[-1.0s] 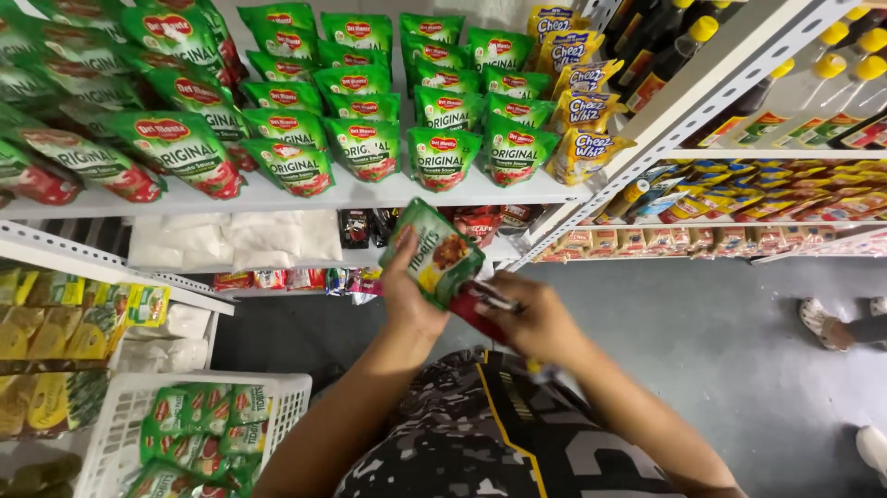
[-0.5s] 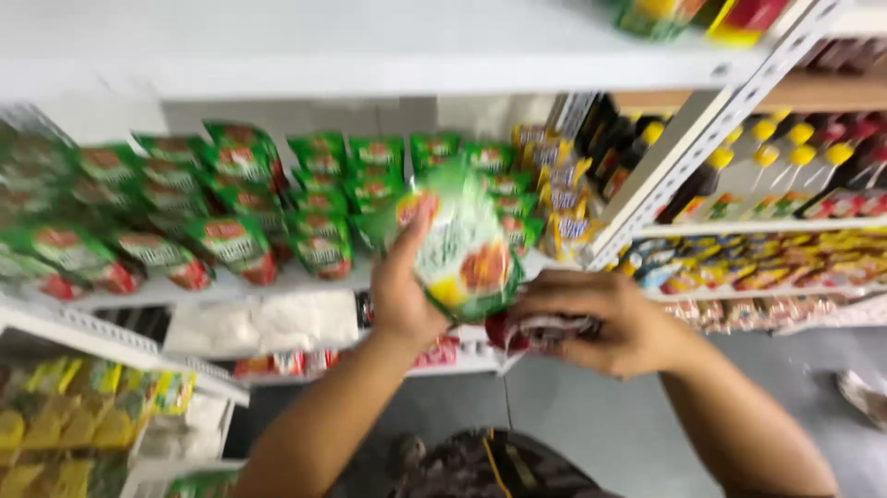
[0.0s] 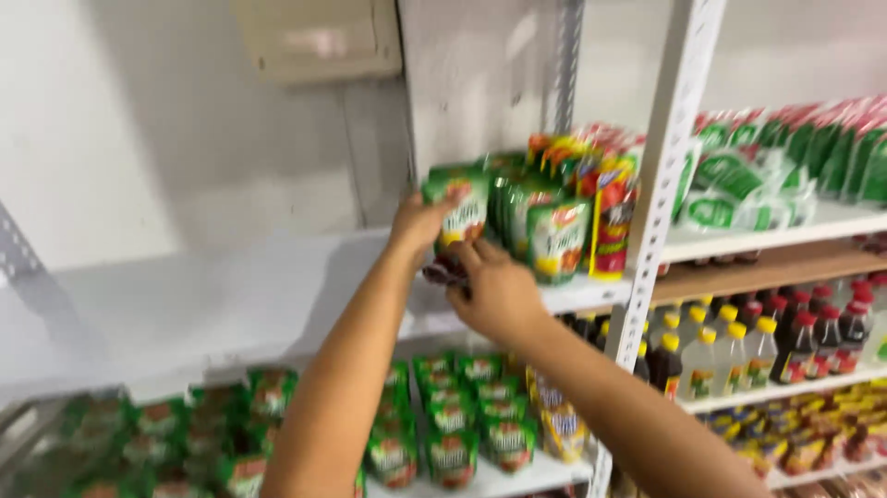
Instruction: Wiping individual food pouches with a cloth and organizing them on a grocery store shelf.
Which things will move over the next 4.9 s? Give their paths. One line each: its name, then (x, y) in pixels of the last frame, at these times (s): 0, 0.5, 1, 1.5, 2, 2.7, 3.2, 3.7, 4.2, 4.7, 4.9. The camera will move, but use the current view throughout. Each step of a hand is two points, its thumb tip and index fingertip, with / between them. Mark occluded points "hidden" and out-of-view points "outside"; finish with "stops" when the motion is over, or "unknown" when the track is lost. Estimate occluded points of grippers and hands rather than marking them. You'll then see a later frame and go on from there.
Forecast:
green pineapple tidbits pouch: (459, 208) (466, 219) (475, 214) (472, 216) (463, 212) (462, 231) stops
dark red patterned cloth: (445, 270) (438, 279) (445, 281) (452, 278) (453, 270) (450, 267) (422, 330) outside outside outside outside
left hand: (468, 198)/(455, 196) (473, 223)/(450, 211) (474, 235)/(448, 217) (469, 235)/(446, 221) (468, 237)/(441, 218) (440, 233)/(417, 221) outside outside outside outside outside
right hand: (453, 299)/(457, 256) (437, 293)/(464, 284) (441, 291)/(467, 284) (447, 289)/(471, 264) (443, 287)/(470, 269) (438, 288)/(463, 268) (421, 321)/(405, 314) outside outside outside outside

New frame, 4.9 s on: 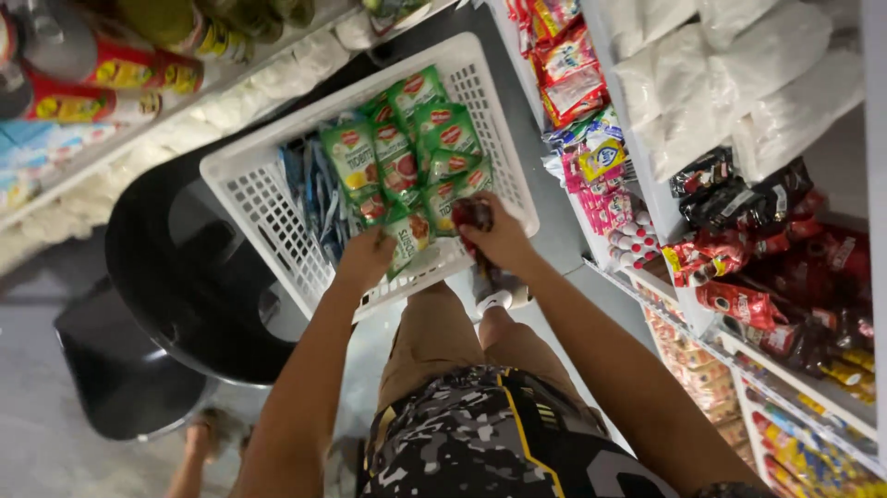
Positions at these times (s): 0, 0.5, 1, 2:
dark red patterned cloth: (474, 221) (611, 257) (770, 377) outside
green pineapple tidbits pouch: (407, 237) (609, 253) (716, 375) outside
left hand: (390, 238)/(387, 246) (571, 236)/(562, 255) (655, 311)/(619, 323) (801, 410)/(808, 432)
right hand: (459, 231)/(472, 194) (600, 273)/(611, 233) (754, 376)/(785, 350) outside

